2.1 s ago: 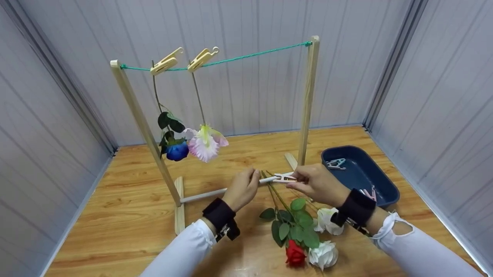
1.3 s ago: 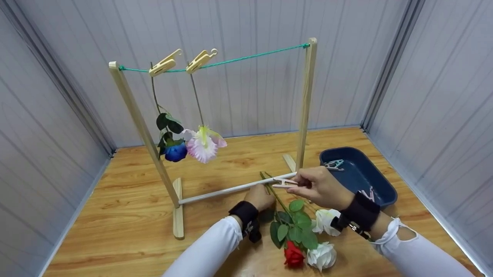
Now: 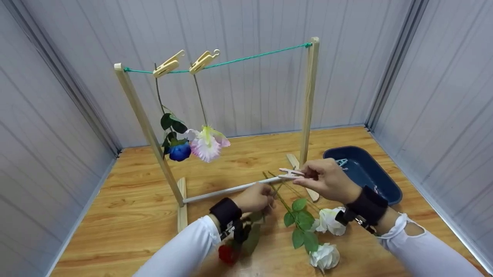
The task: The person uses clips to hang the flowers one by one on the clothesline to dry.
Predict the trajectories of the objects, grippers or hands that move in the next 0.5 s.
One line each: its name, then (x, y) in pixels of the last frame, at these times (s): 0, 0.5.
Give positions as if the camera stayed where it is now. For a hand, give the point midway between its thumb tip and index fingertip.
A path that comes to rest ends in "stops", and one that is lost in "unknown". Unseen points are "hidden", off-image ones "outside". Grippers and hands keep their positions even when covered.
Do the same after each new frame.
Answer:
red rose with leafy stem: (250, 229) (243, 200)
beige clip: (292, 174) (291, 146)
left hand: (271, 200) (260, 162)
right hand: (296, 180) (296, 155)

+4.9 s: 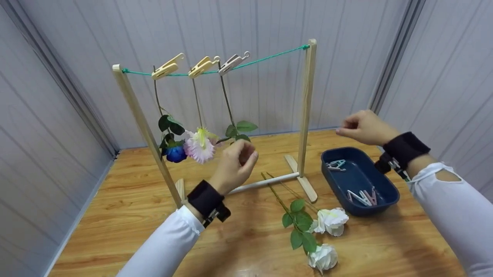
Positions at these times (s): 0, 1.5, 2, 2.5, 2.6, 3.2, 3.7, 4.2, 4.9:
white clip: (358, 198) (358, 197) (344, 167) (310, 168) (300, 174) (285, 181) (285, 181) (292, 173) (295, 177)
left hand: (253, 151) (265, 191) (267, 187) (274, 183) (276, 182) (280, 183) (280, 184) (279, 181) (279, 198)
right hand: (340, 134) (353, 189) (339, 163) (310, 164) (302, 170) (289, 180) (284, 181) (295, 178) (300, 183)

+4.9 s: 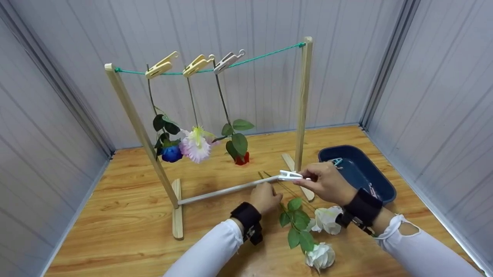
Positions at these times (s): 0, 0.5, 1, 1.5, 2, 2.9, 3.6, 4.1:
white rose with leafy stem: (294, 221) (293, 221) (272, 230) (250, 242) (252, 219) (256, 159) (258, 137) (259, 140)
white clip: (291, 176) (291, 178) (291, 177) (291, 176) (297, 163) (297, 106) (276, 64) (267, 51)
left hand: (275, 196) (274, 198) (271, 203) (264, 214) (269, 184) (261, 123) (258, 96) (259, 97)
right hand: (296, 181) (297, 184) (297, 183) (298, 181) (301, 169) (303, 114) (281, 66) (271, 48)

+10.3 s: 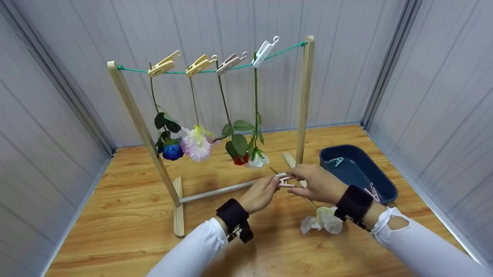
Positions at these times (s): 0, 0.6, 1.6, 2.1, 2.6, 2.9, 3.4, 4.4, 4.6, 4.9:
white flower with thin bare stem: (318, 210) (318, 210) (318, 210) (312, 215) (288, 228) (275, 236) (275, 196) (272, 158) (279, 147) (285, 136)
pale pinkish-beige clip: (287, 182) (293, 173) (295, 173) (295, 173) (295, 173) (295, 172) (298, 165) (314, 105) (312, 92) (307, 71)
left hand: (277, 182) (277, 182) (297, 189) (296, 195) (288, 208) (282, 215) (276, 201) (273, 131) (277, 117) (282, 103)
right hand: (285, 182) (297, 177) (300, 178) (300, 178) (299, 177) (300, 177) (305, 170) (321, 113) (318, 98) (312, 77)

